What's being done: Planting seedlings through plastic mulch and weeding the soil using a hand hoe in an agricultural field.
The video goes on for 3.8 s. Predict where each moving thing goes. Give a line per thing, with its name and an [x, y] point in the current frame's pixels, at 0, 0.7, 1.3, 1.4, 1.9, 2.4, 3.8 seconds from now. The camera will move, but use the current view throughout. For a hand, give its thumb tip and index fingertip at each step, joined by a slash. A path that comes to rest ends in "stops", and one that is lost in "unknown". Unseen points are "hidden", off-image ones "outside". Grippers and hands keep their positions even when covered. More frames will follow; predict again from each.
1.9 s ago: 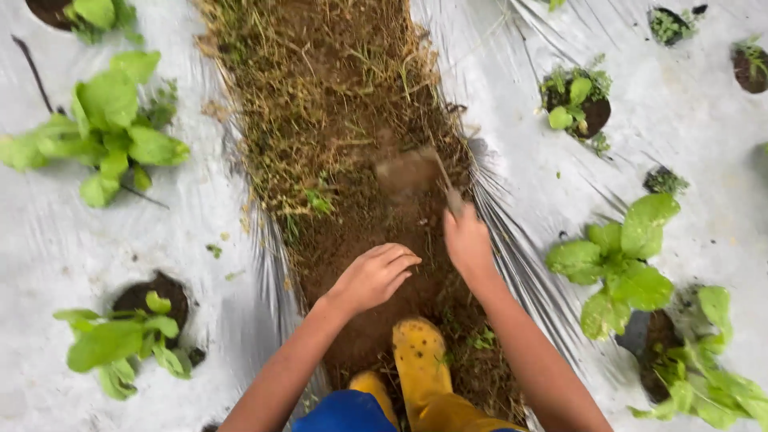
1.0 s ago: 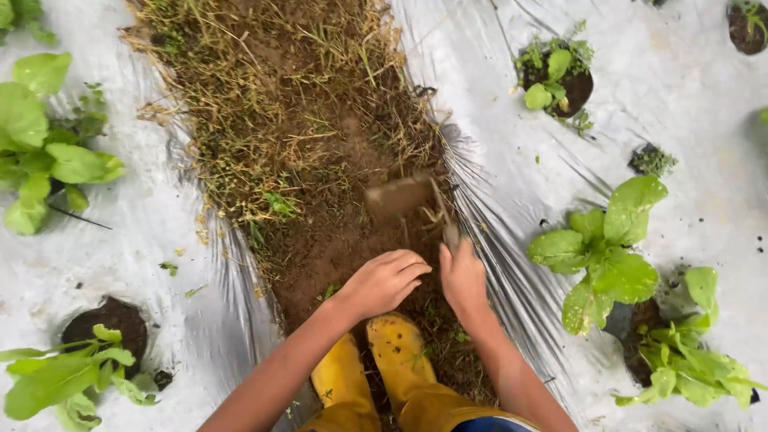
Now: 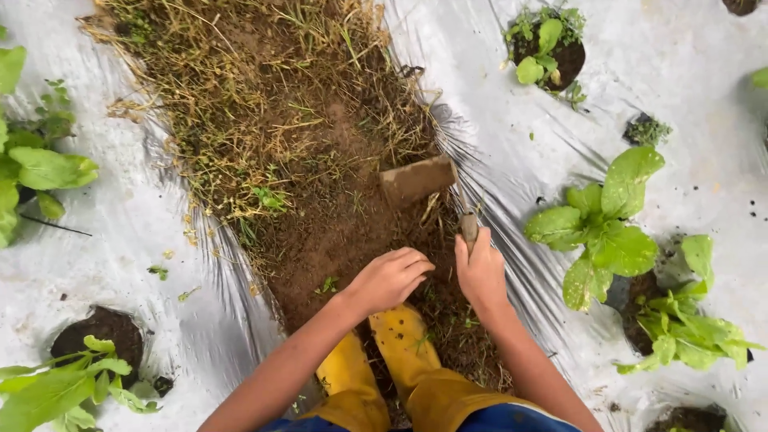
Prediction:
hand hoe with wooden handle: [451, 182] [444, 215] [441, 214] [441, 200] [458, 208] [480, 189] [512, 182]
left hand: [426, 277]/[428, 270] [430, 282]/[427, 273] [427, 273]/[425, 265] [429, 268]/[427, 259] [441, 245]/[424, 237] [442, 227]/[428, 230] [433, 236]/[424, 241]
right hand: [463, 239]/[473, 236] [458, 272]/[463, 277] [457, 273]/[464, 274] [457, 262]/[464, 260] [467, 272]/[470, 277] [476, 251]/[479, 253] [494, 252]/[501, 251]

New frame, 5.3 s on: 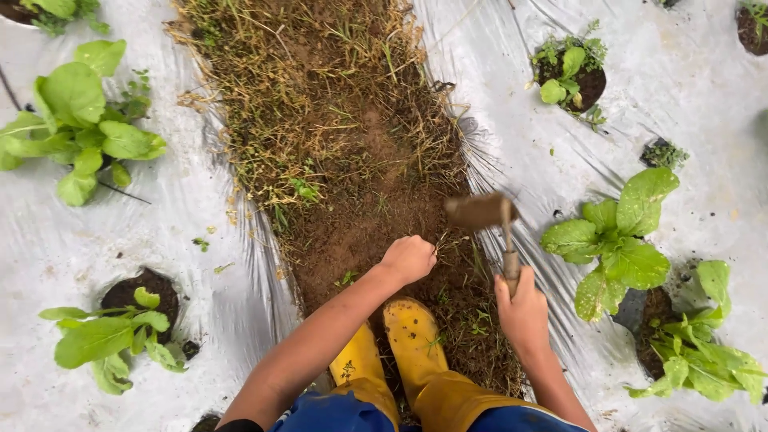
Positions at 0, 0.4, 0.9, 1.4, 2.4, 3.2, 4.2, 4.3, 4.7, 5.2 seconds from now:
hand hoe with wooden handle: [505, 220] [514, 229] [504, 218] [504, 221] [424, 175] [419, 97] [376, 159] [379, 171] [404, 122] [420, 114]
left hand: [432, 255]/[417, 266] [426, 259]/[415, 271] [428, 252]/[412, 257] [455, 242]/[433, 240] [378, 222]/[367, 219] [378, 237]/[383, 237] [356, 211]/[355, 201] [358, 210]/[357, 193] [355, 232]/[361, 211] [358, 235]/[363, 215]
right hand: [500, 282]/[503, 285] [512, 286]/[512, 291] [503, 278]/[510, 285] [504, 285]/[503, 290] [440, 229]/[435, 238] [417, 139]/[411, 147] [388, 201]/[386, 213] [396, 213]/[392, 224] [409, 164]/[402, 175] [420, 164]/[411, 174]

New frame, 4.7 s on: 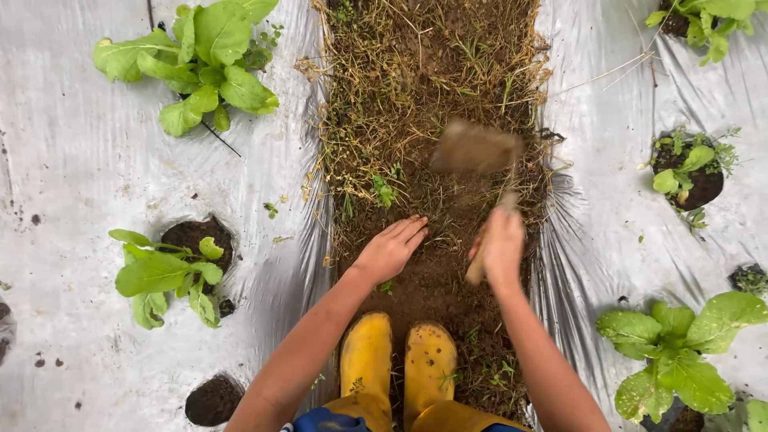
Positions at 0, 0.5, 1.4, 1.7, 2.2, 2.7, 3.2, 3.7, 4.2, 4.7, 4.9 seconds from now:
hand hoe with wooden handle: [511, 166] [531, 164] [499, 194] [477, 199] [488, 207] [485, 207] [455, 154] [423, 142] [422, 140] [429, 134] [454, 108]
left hand: [410, 248]/[424, 230] [413, 252]/[427, 235] [407, 254]/[424, 238] [413, 256]/[424, 239] [416, 251]/[418, 241] [372, 191]/[370, 156] [357, 183]/[346, 184] [355, 188]/[350, 194] [361, 192]/[360, 196] stops
right hand: [501, 208]/[487, 214] [512, 212]/[497, 216] [495, 238]/[480, 243] [476, 247]/[475, 243] [478, 253]/[482, 251] [488, 247]/[483, 256] [455, 195]/[445, 210] [426, 190]/[423, 194] [431, 187]/[427, 204] [439, 178]/[431, 194] [448, 160]/[438, 174]

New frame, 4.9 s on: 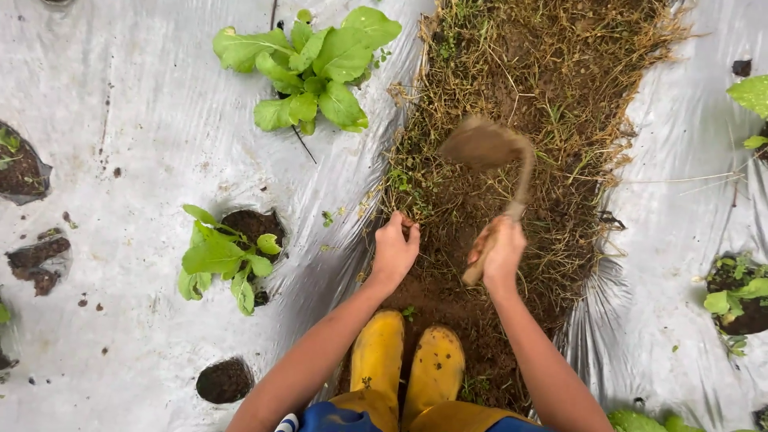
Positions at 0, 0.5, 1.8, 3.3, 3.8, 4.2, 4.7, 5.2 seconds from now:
hand hoe with wooden handle: [524, 172] [470, 187] [534, 182] [518, 193] [560, 209] [534, 222] [513, 214] [482, 212]
left hand: [413, 226]/[409, 228] [414, 228]/[410, 231] [436, 269]/[431, 269] [442, 307]/[439, 289] [434, 293]/[436, 276] [431, 300]/[434, 286] [411, 282]/[405, 264] [426, 298]/[424, 276]
right hand: [504, 218]/[489, 228] [479, 226]/[465, 240] [511, 231]/[498, 236] [500, 247]/[485, 255] [530, 254]/[515, 263] [525, 266]/[507, 277] [505, 260]/[494, 270] [488, 258]/[479, 265]

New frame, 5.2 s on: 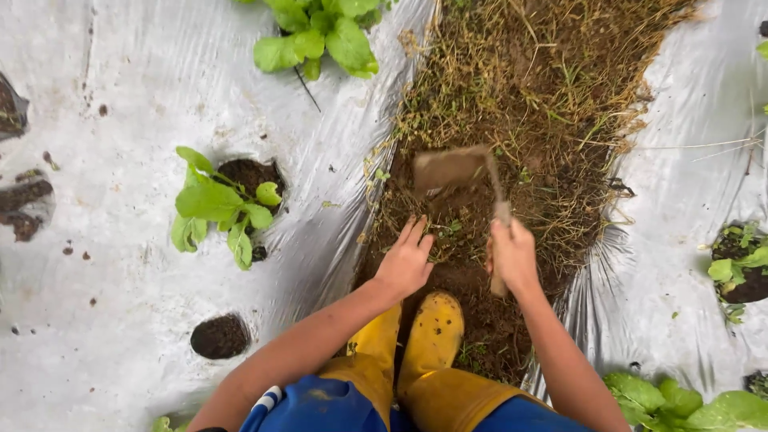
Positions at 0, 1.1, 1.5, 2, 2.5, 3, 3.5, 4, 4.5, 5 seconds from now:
hand hoe with wooden handle: [493, 175] [517, 149] [502, 161] [513, 143] [498, 178] [522, 166] [504, 169] [457, 178] [486, 168] [505, 182]
left hand: [430, 263]/[429, 240] [390, 257]/[392, 241] [408, 262]/[413, 246] [400, 244]/[403, 234] [384, 219]/[380, 223] [391, 216]/[384, 212] [447, 256]/[445, 260] [413, 262]/[414, 262] [406, 266]/[407, 266] [378, 215]/[385, 204]
right hand: [497, 223]/[487, 231] [498, 204]/[489, 211] [498, 213]/[488, 227] [501, 201]/[489, 212] [494, 226]/[485, 240] [515, 217]/[501, 230] [503, 221]/[495, 233] [474, 226]/[474, 240] [491, 223]/[485, 236] [499, 232]/[491, 245]

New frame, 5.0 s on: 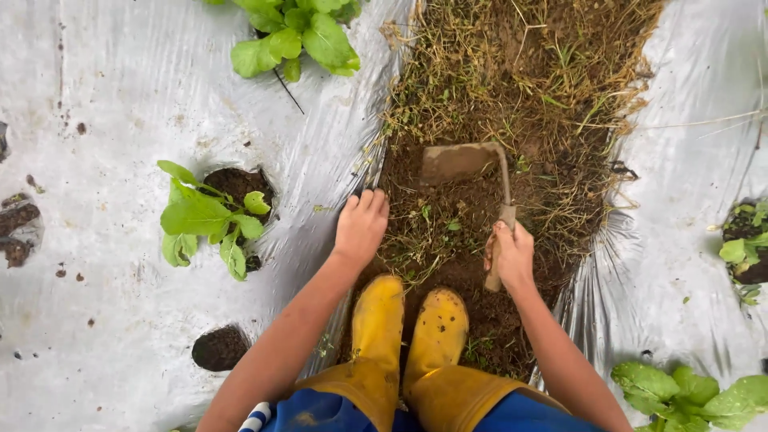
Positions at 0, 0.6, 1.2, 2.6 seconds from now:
hand hoe with wooden handle: [504, 172] [518, 174] [533, 182] [521, 204]
left hand: [376, 215]/[382, 203] [388, 205]/[383, 209] [407, 185]/[399, 188] [451, 293]/[480, 268]
right hand: [501, 224]/[493, 238] [513, 227]/[503, 242] [522, 232]/[511, 245] [533, 255]/[529, 271]

